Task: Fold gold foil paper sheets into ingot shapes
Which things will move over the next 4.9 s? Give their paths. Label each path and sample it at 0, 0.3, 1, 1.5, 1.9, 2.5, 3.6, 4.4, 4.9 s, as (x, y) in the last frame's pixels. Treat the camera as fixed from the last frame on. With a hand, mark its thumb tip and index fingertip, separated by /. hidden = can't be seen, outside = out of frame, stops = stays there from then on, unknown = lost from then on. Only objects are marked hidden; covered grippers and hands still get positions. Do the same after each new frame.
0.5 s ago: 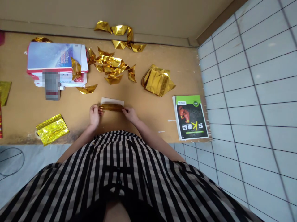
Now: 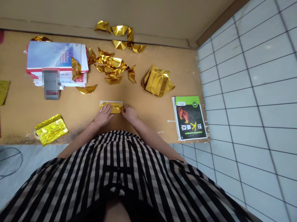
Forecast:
left hand: (112, 114)/(113, 107) (109, 116)/(112, 108) (106, 114)/(104, 104) (114, 119)/(112, 108) (108, 116)/(106, 107) (104, 110)/(106, 100) (111, 119)/(114, 112) (108, 118)/(109, 110) (106, 117)/(106, 108)
right hand: (121, 109)/(121, 110) (108, 116)/(106, 107) (113, 117)/(114, 106) (113, 117)/(114, 106) (114, 116)/(113, 106) (119, 110)/(119, 101) (121, 115)/(118, 111) (113, 121)/(111, 111) (117, 120)/(115, 111)

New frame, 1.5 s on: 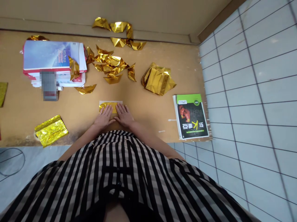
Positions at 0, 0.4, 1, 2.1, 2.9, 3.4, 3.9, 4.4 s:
left hand: (114, 119)/(112, 108) (107, 116)/(106, 107) (104, 110)/(105, 100) (111, 119)/(114, 112) (107, 118)/(109, 110) (106, 117)/(106, 108) (109, 120)/(112, 112) (104, 117)/(107, 110)
right hand: (113, 117)/(113, 106) (114, 115)/(113, 106) (119, 110)/(118, 101) (121, 115)/(118, 111) (113, 120)/(111, 111) (117, 119)/(115, 111) (108, 123)/(107, 112) (117, 121)/(116, 111)

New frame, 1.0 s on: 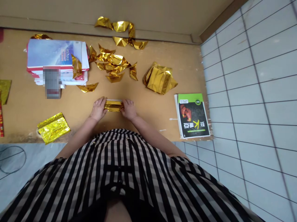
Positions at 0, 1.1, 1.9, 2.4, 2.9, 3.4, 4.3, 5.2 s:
left hand: (105, 109)/(107, 98) (112, 117)/(116, 111) (109, 117)/(110, 109) (107, 116)/(107, 107) (110, 119)/(114, 111) (106, 116)/(108, 108) (108, 112)/(109, 111) (107, 107)/(113, 102)
right hand: (121, 109)/(120, 100) (123, 114)/(119, 110) (114, 119)/(112, 110) (119, 118)/(117, 110) (109, 121)/(108, 110) (118, 119)/(117, 110) (123, 114)/(119, 108) (122, 106)/(118, 105)

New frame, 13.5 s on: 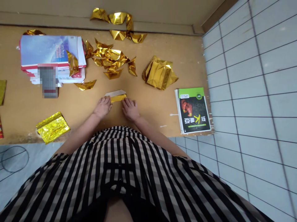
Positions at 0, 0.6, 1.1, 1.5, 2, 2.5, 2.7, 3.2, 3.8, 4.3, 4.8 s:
left hand: (111, 105)/(111, 99) (111, 104)/(107, 96) (110, 102)/(109, 97) (112, 103)/(109, 97) (111, 101)/(109, 98) (111, 102)/(109, 98) (110, 103)/(109, 98) (110, 103)/(109, 97) (110, 104)/(109, 97) (111, 105)/(112, 104) (105, 101)/(107, 102)
right hand: (121, 108)/(120, 101) (117, 112)/(114, 108) (117, 106)/(115, 106) (117, 102)/(116, 102) (115, 100)/(116, 101) (114, 99)/(116, 99) (115, 98)/(118, 98) (120, 98)/(121, 98) (117, 109)/(114, 102) (120, 103)/(119, 102) (121, 99)/(121, 98)

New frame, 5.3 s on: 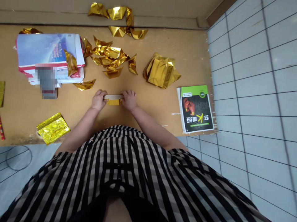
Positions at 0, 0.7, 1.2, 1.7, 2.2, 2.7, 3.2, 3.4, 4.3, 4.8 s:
left hand: (105, 100)/(107, 96) (106, 99)/(106, 100) (114, 107)/(117, 100) (117, 109)/(117, 100) (112, 109)/(111, 100) (109, 104)/(111, 100) (109, 98)/(110, 98) (106, 97)/(108, 93) (113, 108)/(115, 98) (114, 108)/(111, 97)
right hand: (121, 98)/(119, 95) (122, 100)/(118, 99) (122, 103)/(118, 98) (118, 109)/(112, 100) (119, 108)/(116, 100) (118, 105)/(116, 100) (119, 101)/(117, 100) (120, 96)/(119, 96) (110, 106)/(110, 96) (116, 107)/(117, 97)

